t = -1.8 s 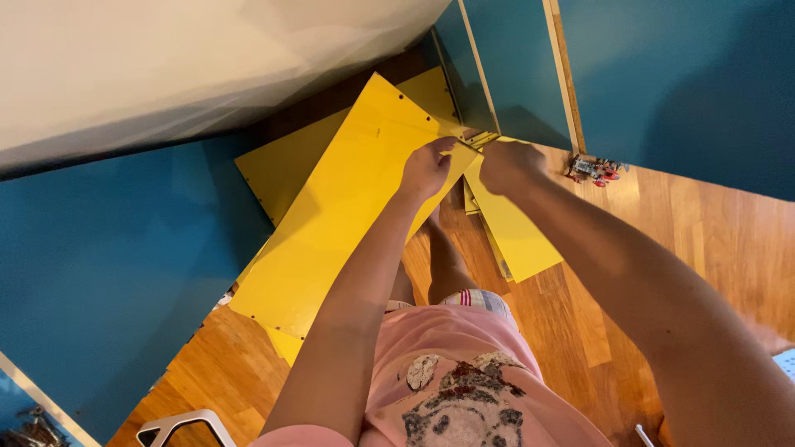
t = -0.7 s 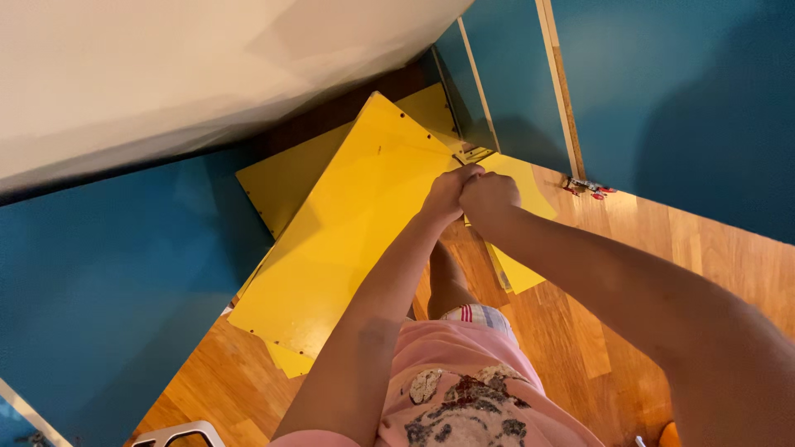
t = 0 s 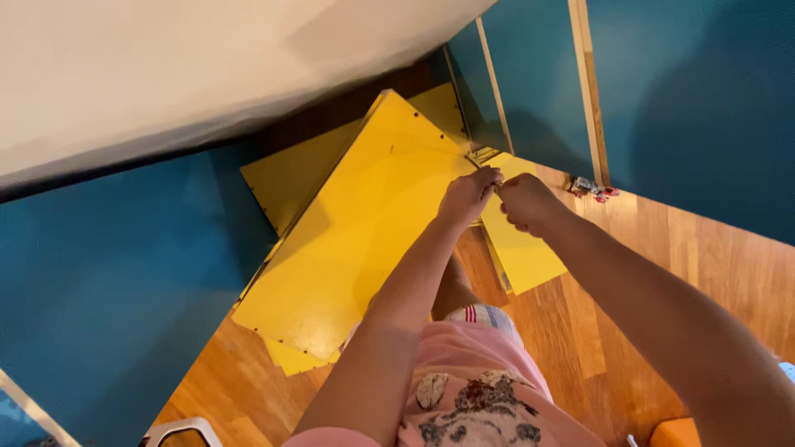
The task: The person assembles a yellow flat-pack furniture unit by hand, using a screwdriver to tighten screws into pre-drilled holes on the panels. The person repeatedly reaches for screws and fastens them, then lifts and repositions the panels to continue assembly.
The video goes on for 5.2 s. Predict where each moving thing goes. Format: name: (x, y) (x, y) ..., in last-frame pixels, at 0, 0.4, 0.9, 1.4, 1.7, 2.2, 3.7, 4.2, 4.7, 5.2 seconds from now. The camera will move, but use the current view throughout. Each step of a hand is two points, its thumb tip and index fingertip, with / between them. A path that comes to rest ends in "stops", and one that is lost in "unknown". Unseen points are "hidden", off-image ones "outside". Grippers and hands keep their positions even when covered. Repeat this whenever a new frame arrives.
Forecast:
right hand: (499, 187)/(501, 197) (508, 205)/(507, 188) (504, 195)/(511, 184) (506, 196)/(513, 185) (507, 197)/(514, 184) (500, 190)/(499, 190) (498, 189)/(497, 180) (508, 204)/(504, 205) (498, 214)/(501, 196) (502, 190)/(503, 191)

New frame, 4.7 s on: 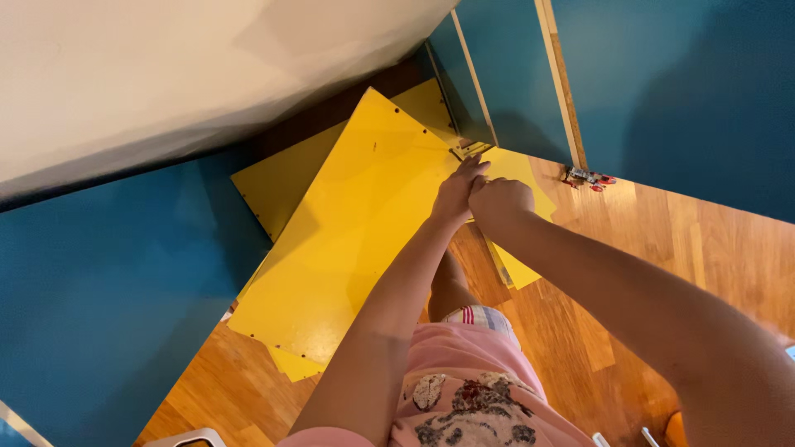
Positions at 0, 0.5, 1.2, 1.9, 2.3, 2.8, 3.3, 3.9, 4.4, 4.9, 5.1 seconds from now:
green-handled screwdriver: (472, 179) (478, 172) hidden hidden (476, 183) (480, 188) (497, 182) (491, 191) (476, 188) (470, 192) hidden
large yellow panel: (348, 228) (348, 228) (350, 237) (346, 243) (354, 254) (354, 247) (358, 248) (354, 248) (351, 249) (349, 244) (348, 242)
left hand: (481, 177)/(485, 164) (480, 172)/(482, 166) (480, 182)/(477, 165) (482, 191)/(487, 175) (486, 196)/(494, 176) (490, 192)/(484, 180) (490, 179)/(509, 169) (474, 166)/(488, 150) (473, 193)/(495, 175) (471, 190)/(474, 184) (465, 188)/(463, 182)
right hand: (487, 209)/(489, 190) (490, 184)/(493, 185) (475, 189)/(484, 179) (486, 185)/(498, 184) (495, 202)/(499, 195) (497, 203)/(501, 197) (509, 201)/(505, 190) (501, 203)/(495, 189) (489, 214)/(483, 204) (481, 191)/(473, 185) (476, 213)/(473, 202)

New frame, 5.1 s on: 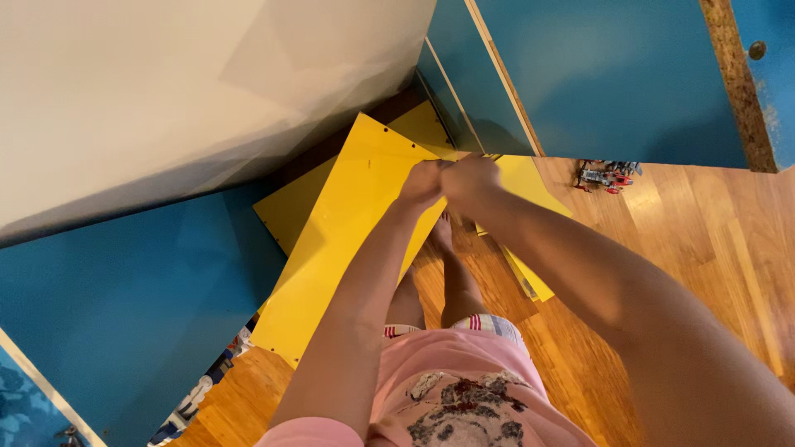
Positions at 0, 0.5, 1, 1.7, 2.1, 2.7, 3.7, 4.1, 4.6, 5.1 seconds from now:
green-handled screwdriver: hidden hidden hidden hidden (467, 170) hidden outside outside outside outside
black-handled pliers: hidden hidden hidden hidden hidden hidden outside outside outside (578, 223)
left hand: (453, 177)/(451, 172) (460, 162)/(464, 148) (460, 162)/(467, 147) (464, 169)/(466, 155) (473, 173)/(474, 163) (467, 174)/(470, 156) (644, 137)/(749, 43) (650, 96)/(725, 6) (700, 132)/(720, 8) (487, 157)/(467, 99)
right hand: (463, 196)/(459, 186) (456, 147)/(473, 126) (479, 165)/(483, 161) (469, 166)/(467, 164) (476, 166)/(485, 159) (469, 168)/(480, 160) (726, 138)/(778, 99) (779, 75)/outside (794, 102)/outside (602, 241)/(584, 231)

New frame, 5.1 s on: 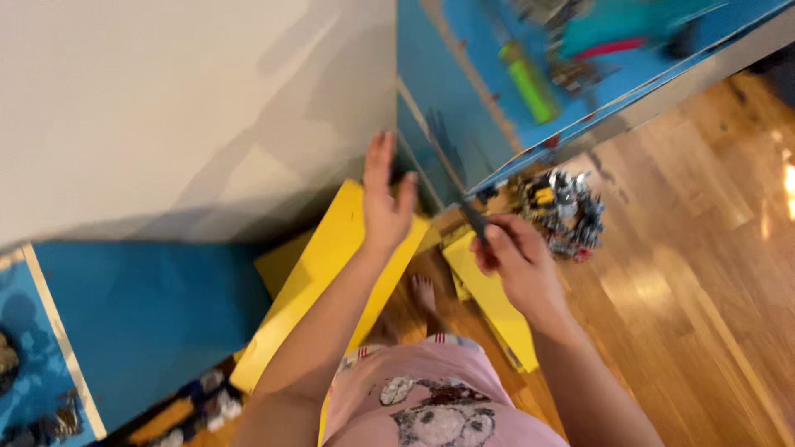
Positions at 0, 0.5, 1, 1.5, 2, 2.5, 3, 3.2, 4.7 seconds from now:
black-handled pliers: (475, 220) (426, 204) (416, 190) (414, 191) (410, 185) (418, 191) (411, 190) (404, 190) (407, 197)
large yellow panel: (327, 288) (327, 288) (333, 268) (328, 265) stops
left hand: (410, 179)/(389, 137) (408, 252)/(400, 229) (415, 246)/(406, 221) (420, 240)/(408, 215) (417, 221)/(408, 205) (415, 199)/(416, 189) (417, 205)/(417, 190) (415, 203)/(418, 197) (415, 202)/(410, 193)
right hand: (497, 235)/(486, 231) (429, 208)/(432, 201) (420, 196)/(424, 188) (418, 197)/(423, 191) (409, 189)/(416, 182) (411, 194)/(434, 202) (414, 201)/(421, 187) (417, 196)/(415, 189) (408, 206)/(417, 193)

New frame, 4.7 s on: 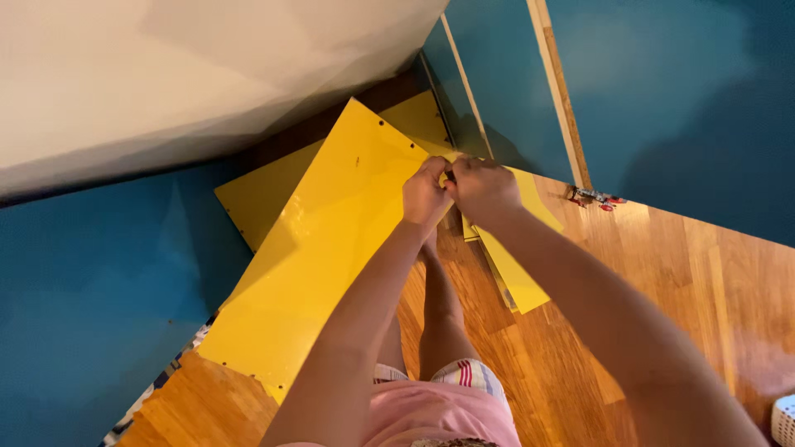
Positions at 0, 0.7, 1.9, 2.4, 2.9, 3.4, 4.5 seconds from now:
large yellow panel: (325, 245) (323, 247) (325, 252) (336, 250) stops
left hand: (455, 177)/(452, 164) (457, 183)/(451, 173) (459, 186)/(463, 171) (437, 190)/(436, 157) (439, 195)/(438, 161) stops
right hand: (448, 185)/(462, 169) (450, 189)/(467, 180) (453, 187)/(465, 189) (476, 199)/(476, 195) (464, 178)/(455, 155) (462, 181)/(463, 188) (467, 196)/(467, 193)

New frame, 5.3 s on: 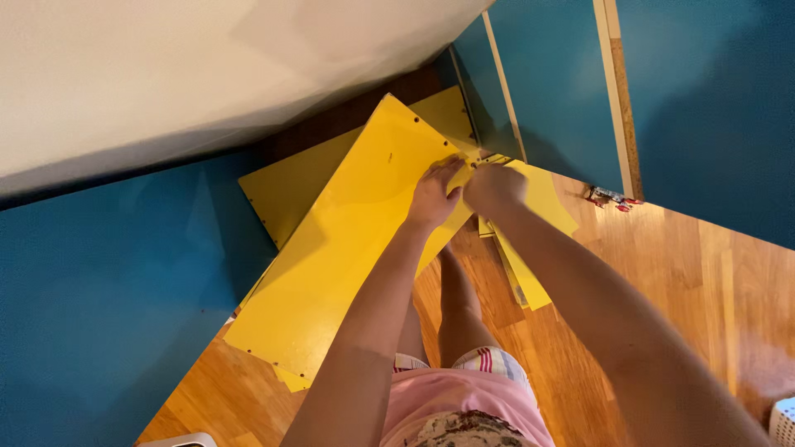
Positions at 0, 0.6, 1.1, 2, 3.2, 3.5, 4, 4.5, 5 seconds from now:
large yellow panel: (353, 237) (355, 236) (356, 232) (355, 229) (354, 229) (353, 227) (336, 215) stops
left hand: (458, 190)/(461, 160) (459, 189)/(466, 161) (462, 187)/(466, 158) (460, 184)/(467, 156) (458, 184)/(465, 156) (467, 178)/(465, 151) (461, 172)/(459, 166) stops
right hand: (479, 190)/(486, 192) (479, 194)/(477, 190) (488, 179)/(492, 182) (483, 188)/(486, 181) (487, 183)/(490, 185) (466, 179)/(466, 174) (455, 165)/(467, 145) (464, 148)/(462, 168) (466, 156)/(464, 167)

